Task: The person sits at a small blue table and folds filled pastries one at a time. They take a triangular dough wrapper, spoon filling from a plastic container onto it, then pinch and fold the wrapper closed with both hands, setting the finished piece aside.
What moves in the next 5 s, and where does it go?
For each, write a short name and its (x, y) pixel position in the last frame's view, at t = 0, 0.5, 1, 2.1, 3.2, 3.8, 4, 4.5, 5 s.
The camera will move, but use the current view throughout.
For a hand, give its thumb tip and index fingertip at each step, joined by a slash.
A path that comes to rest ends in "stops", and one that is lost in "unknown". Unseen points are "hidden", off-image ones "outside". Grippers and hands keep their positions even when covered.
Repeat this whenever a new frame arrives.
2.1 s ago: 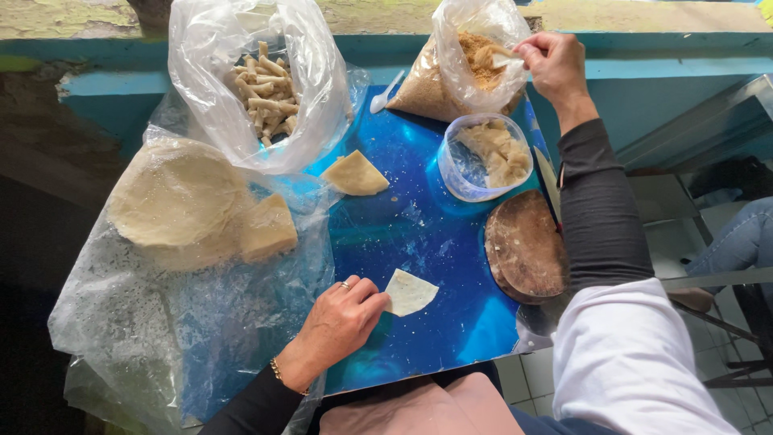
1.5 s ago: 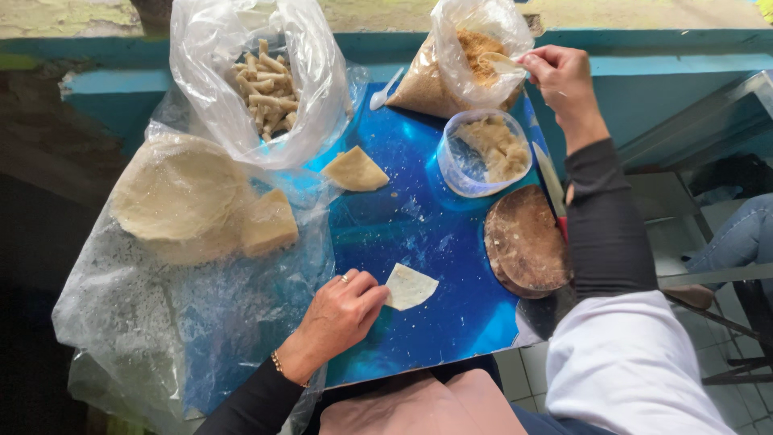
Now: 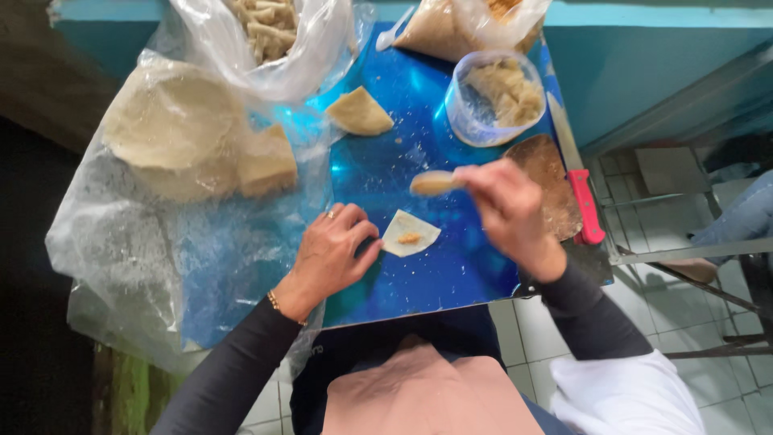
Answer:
small pale plastic spoon: (444, 182) hidden hidden hidden hidden hidden hidden (518, 1) (518, 1)
triangular dough wrapper: (409, 234) (409, 234) (407, 234) (404, 220) (402, 218) (407, 216) (405, 213) (405, 201) hidden
left hand: (379, 245)/(372, 239) (383, 250)/(374, 244) (385, 243)/(375, 239) (398, 232)/(393, 228) (400, 218)/(394, 212) (400, 218)/(397, 215) (401, 211)/(397, 210) (394, 189)/(392, 191) (382, 181)/(388, 191)
right hand: (475, 181)/(468, 174) outside (432, 232)/(437, 228) (408, 236)/(411, 228) (407, 229)/(412, 222) (411, 218)/(414, 210) (416, 224)/(407, 211) (405, 214)/(404, 195) (350, 13)/(346, 4)

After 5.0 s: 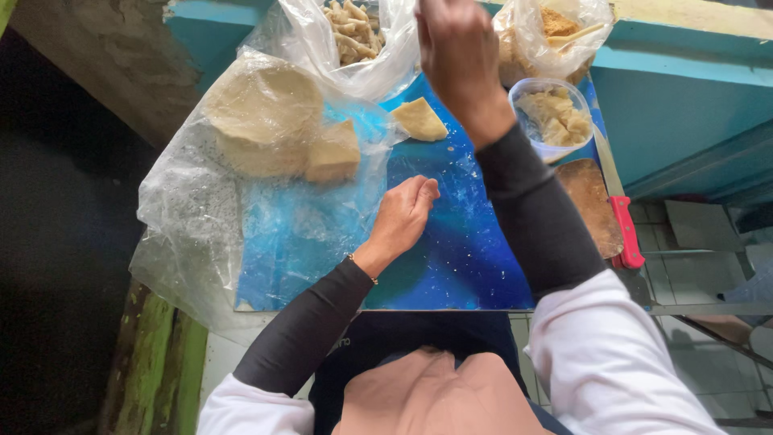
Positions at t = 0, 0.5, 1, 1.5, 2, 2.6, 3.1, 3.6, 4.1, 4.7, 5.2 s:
triangular dough wrapper: hidden hidden hidden hidden (417, 114) (474, 89) (446, 230) (449, 235) (453, 241) stops
left hand: (432, 181)/(434, 194) (409, 161)/(422, 178) (412, 160)/(415, 138) (401, 149)/(415, 120) (403, 152)/(414, 126) (400, 153)/(414, 128) (440, 203)/(443, 195) (436, 218)/(432, 206) (450, 190)/(446, 189) (505, 110)/(499, 97) (503, 113)/(496, 108)
right hand: (427, 29)/(425, 22) (416, 129)/(422, 119) (423, 122)/(424, 119) (420, 117)/(423, 111) (422, 100)/(423, 100) (488, 69)/(484, 65) (471, 258)/(455, 243) (572, 111)/(557, 103) (586, 104)/(575, 104) (604, 143)/(579, 138) (602, 147)/(566, 138)

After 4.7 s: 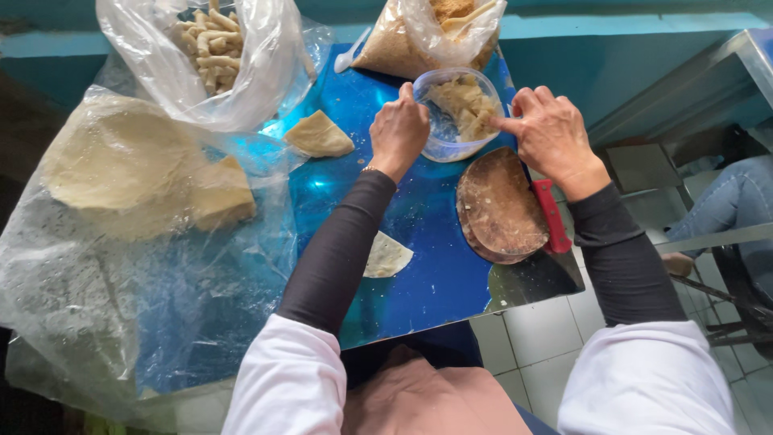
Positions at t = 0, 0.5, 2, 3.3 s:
right hand: (520, 126)/(495, 124) (520, 130)/(484, 125) (503, 113)/(478, 114) (510, 132)/(484, 136)

